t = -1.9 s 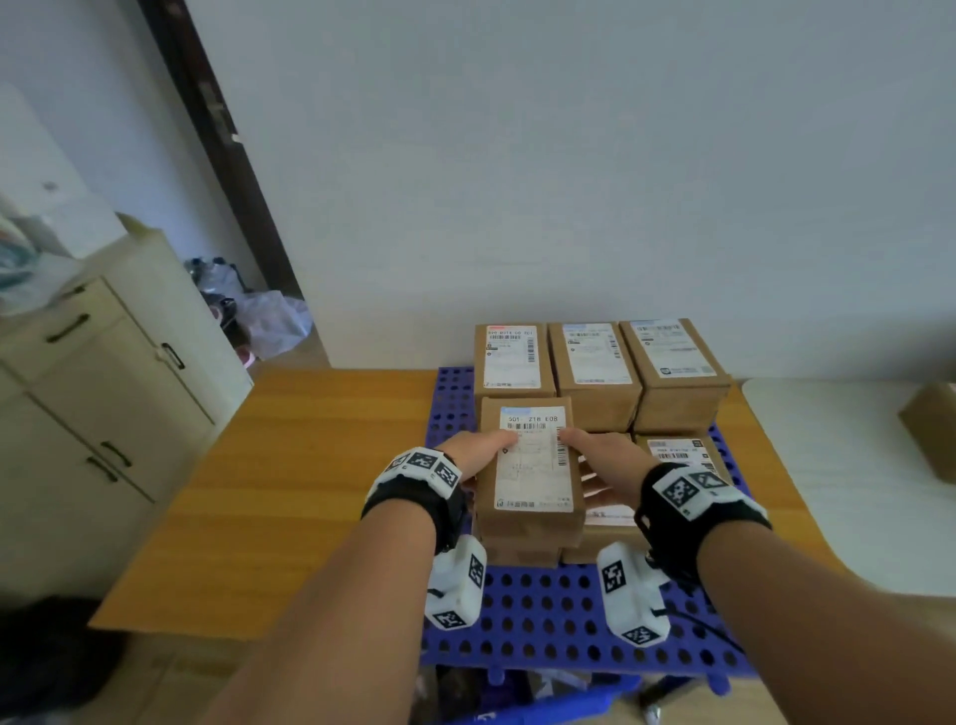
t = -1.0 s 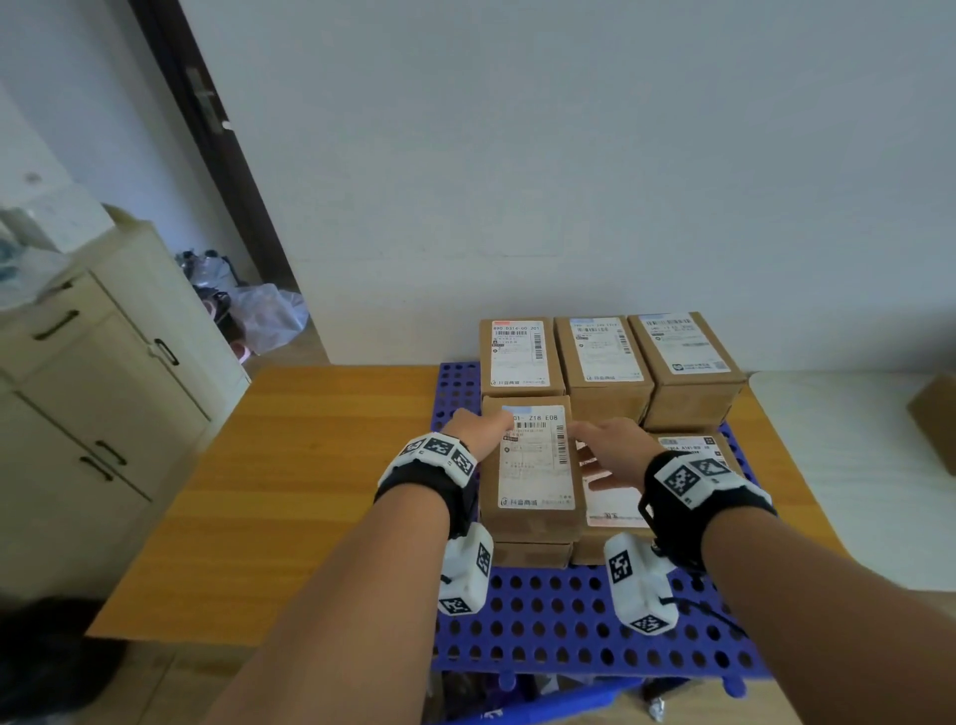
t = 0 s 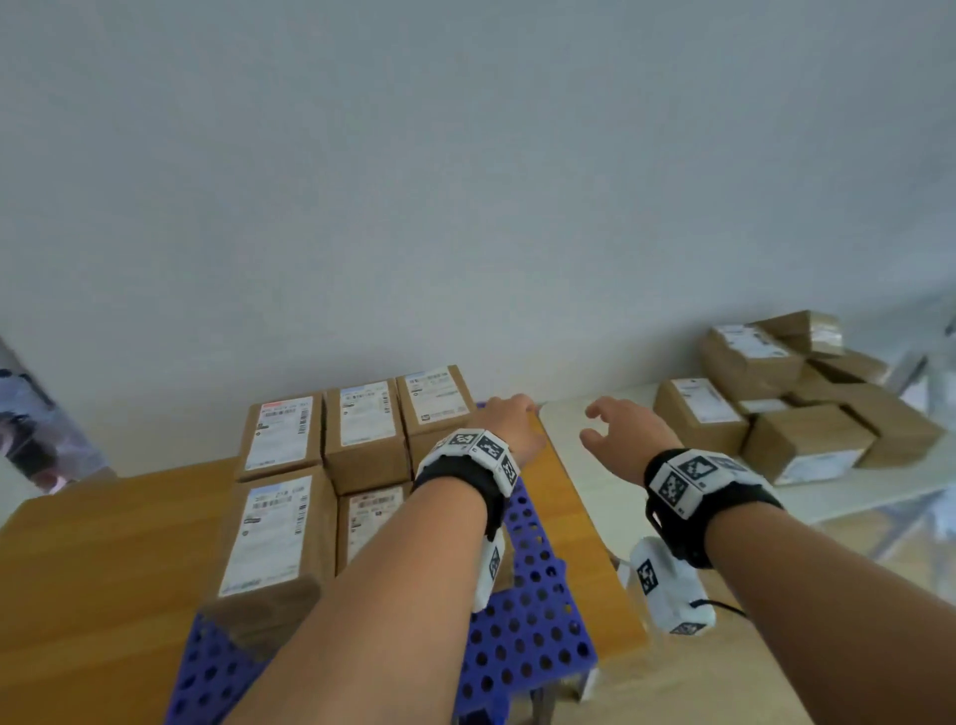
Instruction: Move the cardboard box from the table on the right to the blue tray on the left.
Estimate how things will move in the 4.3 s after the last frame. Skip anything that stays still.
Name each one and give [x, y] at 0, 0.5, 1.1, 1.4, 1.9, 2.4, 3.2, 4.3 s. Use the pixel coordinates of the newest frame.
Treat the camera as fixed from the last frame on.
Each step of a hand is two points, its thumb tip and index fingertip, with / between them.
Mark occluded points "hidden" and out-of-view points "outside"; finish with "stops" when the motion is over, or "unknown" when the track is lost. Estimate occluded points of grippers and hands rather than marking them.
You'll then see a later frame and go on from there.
cardboard box with orange-marked white label: [698, 414] [698, 414] [698, 414] [698, 414] [691, 426] [683, 433] [658, 417] [699, 445]
left hand: [538, 433]/[532, 404] [685, 446]/[666, 418] [726, 414]/[708, 396] [709, 395]/[694, 382] [686, 395]/[660, 387] [680, 406]/[668, 417] [665, 373]/[653, 401] [722, 390]/[683, 434]
right hand: [583, 427]/[588, 410] [760, 443]/[754, 437] [775, 409]/[772, 411] [752, 387]/[749, 385] [731, 387]/[734, 397] [719, 392]/[728, 402] [685, 374]/[685, 401] [759, 408]/[752, 435]

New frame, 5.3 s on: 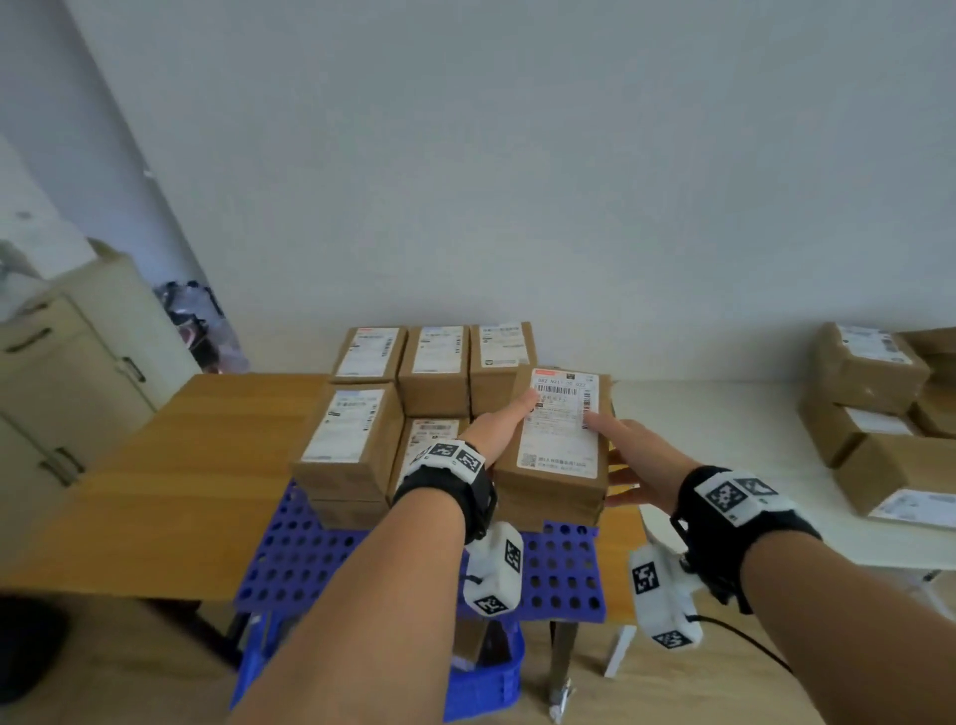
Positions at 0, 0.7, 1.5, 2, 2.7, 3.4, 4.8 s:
cardboard box with orange-marked white label: [559, 439] [448, 431] [434, 433] stops
left hand: [540, 392]/[527, 425] [413, 396]/[403, 380] [403, 404]/[404, 382] [392, 405]/[399, 381] [380, 401]/[393, 376] [430, 405]/[439, 382] [885, 451]/[873, 432]
right hand: [578, 413]/[580, 433] [458, 405]/[470, 423] [446, 409]/[455, 426] [450, 411]/[451, 425] [448, 407]/[462, 394] [474, 405]/[488, 384] outside

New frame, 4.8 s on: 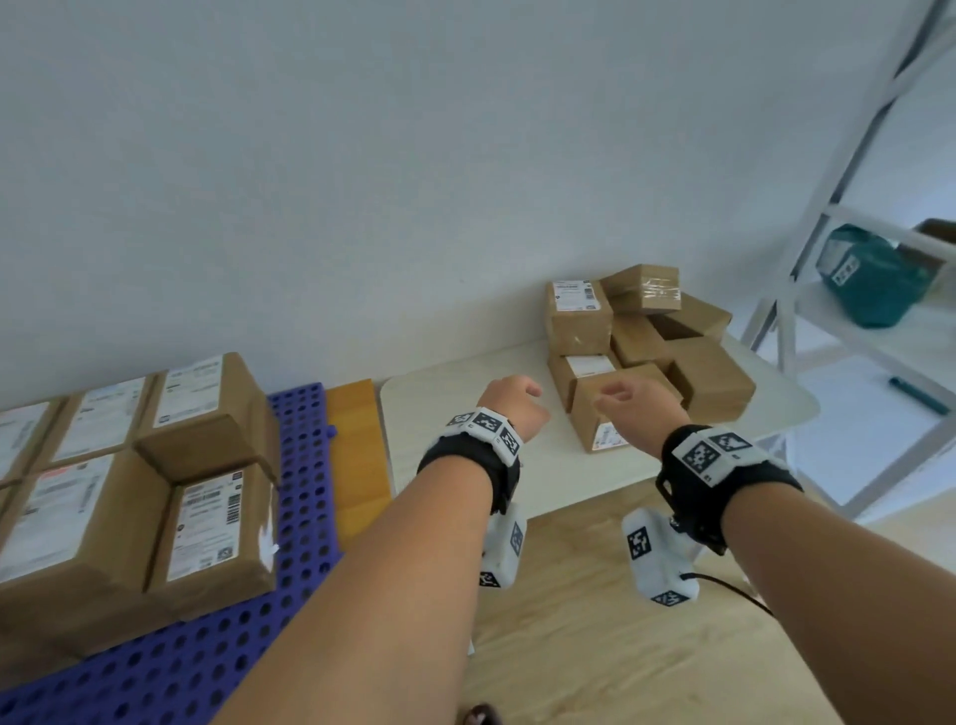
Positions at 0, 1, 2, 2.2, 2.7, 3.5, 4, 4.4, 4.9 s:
cardboard box with red-marked barcode label: [609, 411] [609, 419] [606, 439] [593, 431] [512, 418] [281, 466] [213, 485] stops
left hand: [541, 410]/[540, 391] [594, 399]/[576, 382] [572, 389]/[567, 423] [552, 383]/[542, 418] [474, 418]/[478, 441] [199, 456]/[206, 486] [109, 470]/[118, 458] [115, 484]/[120, 456] [134, 496]/[131, 462]
right hand: [601, 397]/[600, 398] [628, 428]/[600, 371] [606, 429]/[614, 385] [595, 416]/[608, 386] [524, 396]/[550, 375] [266, 439]/[308, 449] [194, 456]/[219, 478] [202, 460]/[221, 484] [206, 459]/[213, 485]

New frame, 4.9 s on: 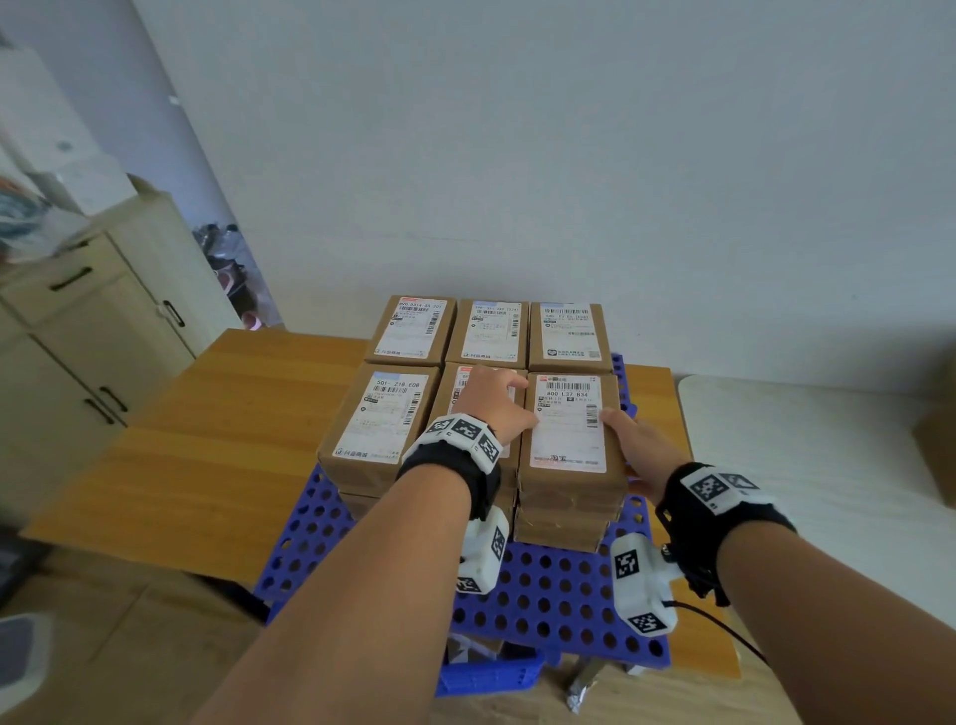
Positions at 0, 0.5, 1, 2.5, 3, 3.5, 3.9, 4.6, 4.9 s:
left hand: [534, 418]/[526, 384] [536, 420]/[527, 388] [539, 409]/[545, 386] outside outside outside outside outside outside
right hand: [599, 410]/[588, 435] [602, 413]/[589, 441] [615, 403]/[621, 420] outside outside outside outside outside outside

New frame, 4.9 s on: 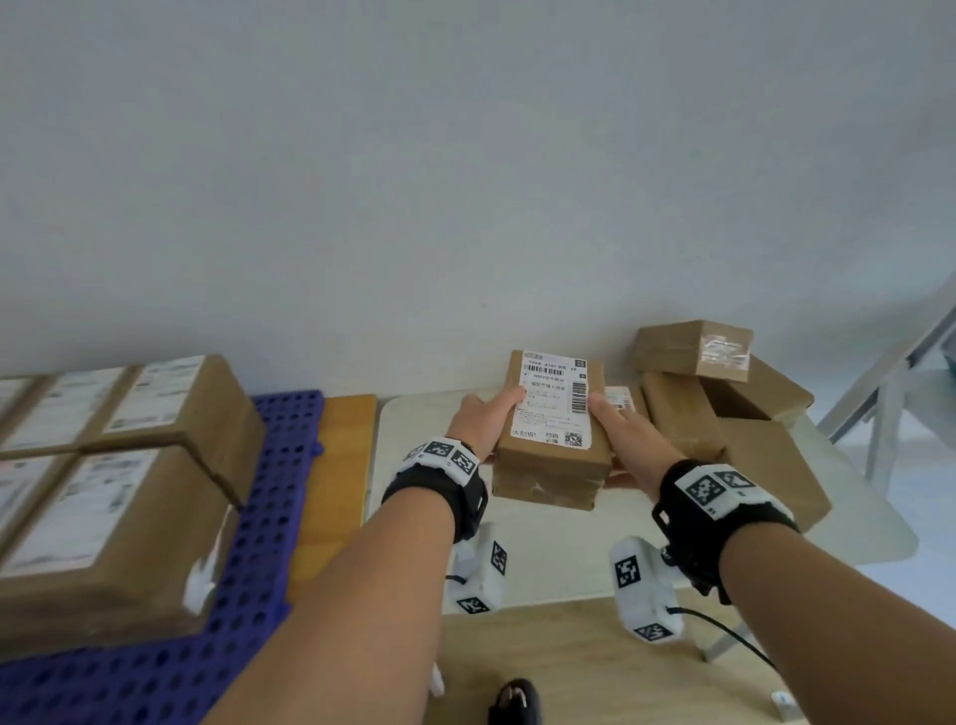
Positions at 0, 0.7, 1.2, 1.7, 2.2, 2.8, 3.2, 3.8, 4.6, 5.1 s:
taped cardboard box with QR-code label: [551, 420] [356, 378] [158, 359] [50, 352] [65, 385] [72, 391] [80, 387] [44, 371] stops
left hand: [526, 388]/[515, 416] [227, 344]/[261, 385] outside outside outside outside outside outside [197, 422]/[233, 386] [457, 471]/[472, 439]
right hand: [584, 390]/[578, 421] [317, 351]/[333, 387] [28, 334]/[60, 381] outside outside outside outside outside/[19, 353] [218, 438]/[269, 432] [503, 497]/[526, 501]

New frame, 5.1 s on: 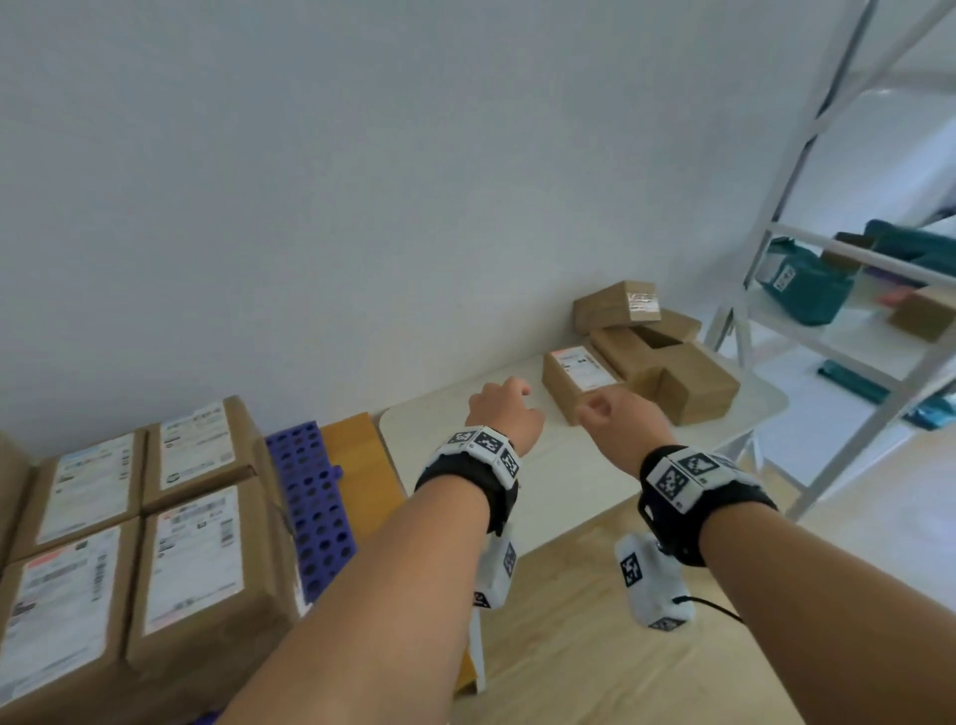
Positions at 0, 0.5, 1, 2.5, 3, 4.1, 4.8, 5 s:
cardboard box with orange-marked shipping label: [580, 380] [580, 380] [580, 380] [569, 390] [557, 392] [556, 376] [511, 390] [464, 389]
left hand: [532, 408]/[526, 387] [582, 392]/[570, 378] [575, 352]/[564, 346] [563, 380]/[561, 392] [547, 386]/[548, 396] [540, 353]/[547, 373] [493, 370]/[502, 395] [436, 366]/[452, 398]
right hand: [580, 408]/[587, 413] [645, 388]/[650, 391] [623, 346]/[624, 347] [581, 363]/[580, 345] [568, 365]/[585, 361] [574, 353]/[573, 365] [541, 357]/[533, 380] [485, 350]/[479, 378]

